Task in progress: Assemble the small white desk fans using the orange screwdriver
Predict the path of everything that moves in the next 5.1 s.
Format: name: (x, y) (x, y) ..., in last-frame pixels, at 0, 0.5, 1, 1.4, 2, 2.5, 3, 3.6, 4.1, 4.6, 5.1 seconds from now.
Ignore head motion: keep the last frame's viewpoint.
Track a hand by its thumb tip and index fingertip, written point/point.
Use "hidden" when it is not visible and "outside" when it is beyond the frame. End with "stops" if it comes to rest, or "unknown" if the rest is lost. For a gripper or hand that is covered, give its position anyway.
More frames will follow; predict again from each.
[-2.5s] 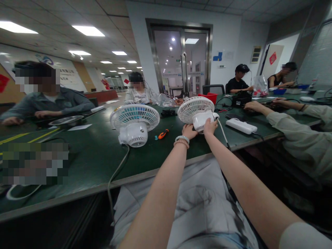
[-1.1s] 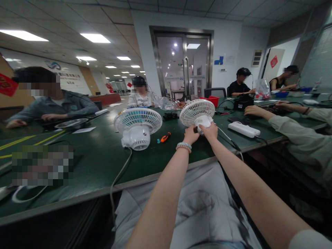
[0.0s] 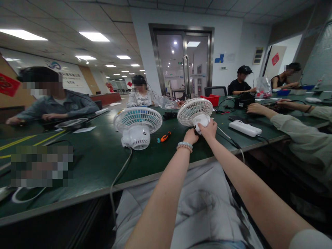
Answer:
white desk fan with blue blades: (138, 127) (138, 127) (137, 129) (138, 130) (140, 128) (142, 127) (147, 127) stops
small teal knob: (158, 140) (158, 140) (158, 140) (158, 140) (162, 143) (162, 143) hidden hidden (156, 132) stops
left hand: (198, 135)/(197, 132) (183, 124)/(186, 120) (129, 129)/(121, 121) (137, 134)/(119, 126) (142, 133)/(121, 125) (152, 135)/(127, 127) (151, 136)/(128, 126) (151, 136)/(130, 126) (152, 136)/(133, 125) stops
right hand: (199, 124)/(211, 119) (184, 121)/(181, 112) (156, 138)/(157, 135) (159, 147)/(155, 143) (163, 145)/(160, 144) (165, 145)/(161, 145) (164, 145)/(162, 144) (162, 136)/(156, 135) (159, 136)/(152, 132) (159, 135)/(156, 135) (158, 135)/(154, 134)

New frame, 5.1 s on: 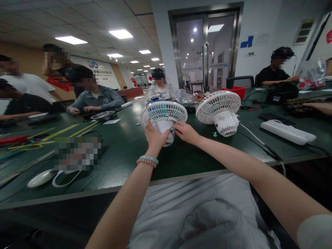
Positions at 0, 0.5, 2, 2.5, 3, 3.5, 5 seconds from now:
left hand: (169, 130)/(149, 119) (169, 130)/(149, 120) (172, 132)/(173, 127) stops
right hand: (175, 131)/(171, 129) (174, 132)/(170, 129) (184, 140)/(178, 134) (184, 138)/(180, 140) (180, 129)/(175, 128) (176, 129)/(172, 128) (176, 130)/(170, 127)

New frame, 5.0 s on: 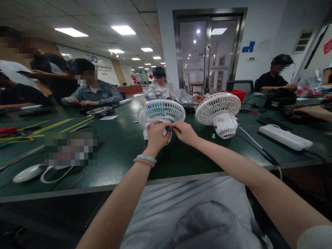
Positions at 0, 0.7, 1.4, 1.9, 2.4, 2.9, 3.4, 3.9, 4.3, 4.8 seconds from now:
orange and black screwdriver: hidden (187, 136) (195, 115) (195, 116) (194, 116) stops
right hand: (175, 129)/(169, 127) (184, 142)/(185, 137) (199, 106)/(199, 113) (201, 106)/(200, 114) (199, 107)/(198, 115) (198, 107)/(198, 115) (196, 109)/(200, 113) (196, 109)/(199, 113) (196, 109)/(199, 112) (196, 112)/(199, 117)

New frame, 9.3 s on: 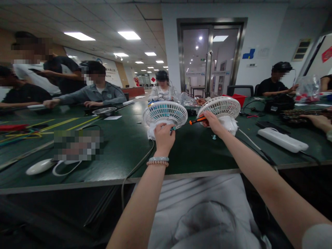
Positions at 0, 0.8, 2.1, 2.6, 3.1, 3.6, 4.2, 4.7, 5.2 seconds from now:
right hand: (204, 113)/(201, 117) (203, 115)/(201, 117) (204, 113)/(202, 118) (204, 117)/(202, 117) (203, 116)/(202, 117) (202, 114)/(203, 118) (202, 115)/(202, 119) (202, 116)/(201, 118) (204, 120)/(201, 117)

